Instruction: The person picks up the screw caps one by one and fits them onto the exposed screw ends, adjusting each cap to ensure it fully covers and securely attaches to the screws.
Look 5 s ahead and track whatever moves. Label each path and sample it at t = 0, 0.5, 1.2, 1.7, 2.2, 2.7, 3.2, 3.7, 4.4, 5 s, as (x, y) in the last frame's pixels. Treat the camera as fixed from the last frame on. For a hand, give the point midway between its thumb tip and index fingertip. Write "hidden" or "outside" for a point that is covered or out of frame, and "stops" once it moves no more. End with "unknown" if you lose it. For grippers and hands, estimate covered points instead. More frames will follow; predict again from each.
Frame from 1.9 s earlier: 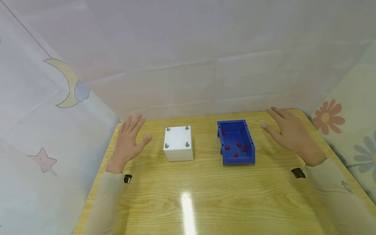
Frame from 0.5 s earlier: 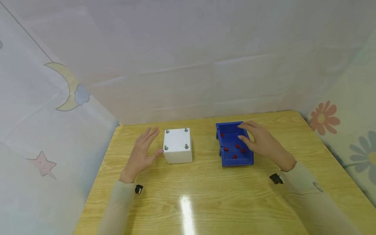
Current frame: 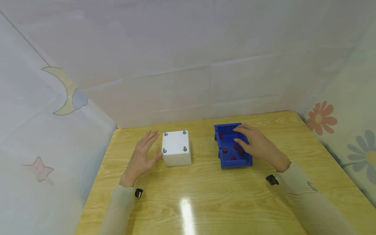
left hand: (164, 144) (166, 146) (169, 148) (173, 150) stops
right hand: (238, 136) (236, 137) (232, 142) (231, 144) (230, 145) (227, 147) (226, 150) (227, 153) (230, 152) (232, 151)

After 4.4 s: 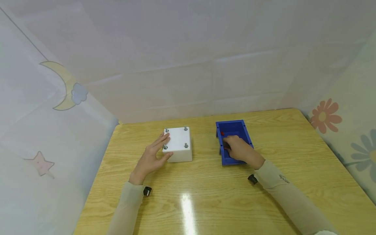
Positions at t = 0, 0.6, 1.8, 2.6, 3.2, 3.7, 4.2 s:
small red screw cap: hidden hidden (230, 138) (225, 133) (221, 132) (218, 131) (212, 131)
right hand: (231, 150) (233, 148) (233, 140) (230, 134) (225, 134) (221, 132) (217, 131)

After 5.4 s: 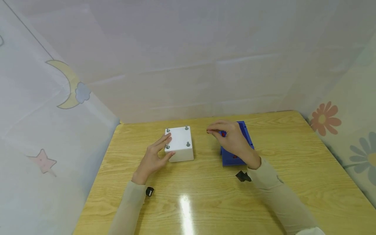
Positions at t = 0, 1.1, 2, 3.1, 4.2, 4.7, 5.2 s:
small red screw cap: (208, 132) (200, 132) (193, 133) (186, 134) (179, 136) (176, 137) (174, 137)
right hand: (211, 132) (203, 132) (196, 133) (188, 134) (182, 137) (179, 137) (176, 137)

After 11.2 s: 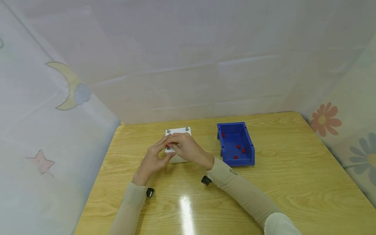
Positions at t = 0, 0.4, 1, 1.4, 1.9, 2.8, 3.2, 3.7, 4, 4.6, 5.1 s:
right hand: (170, 145) (170, 145) (170, 146) (169, 146) (170, 146) (169, 146) (169, 146) (171, 144) (172, 144) (185, 143) (194, 140)

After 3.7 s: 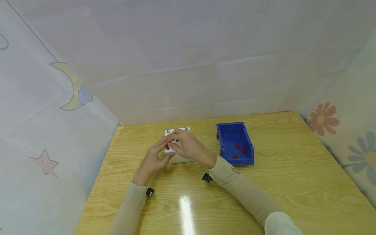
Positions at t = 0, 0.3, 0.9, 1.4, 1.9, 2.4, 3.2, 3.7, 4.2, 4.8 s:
right hand: (171, 145) (172, 144) (185, 143) (194, 140) (201, 137) (209, 133) (216, 129) (221, 128) (225, 128) (226, 130)

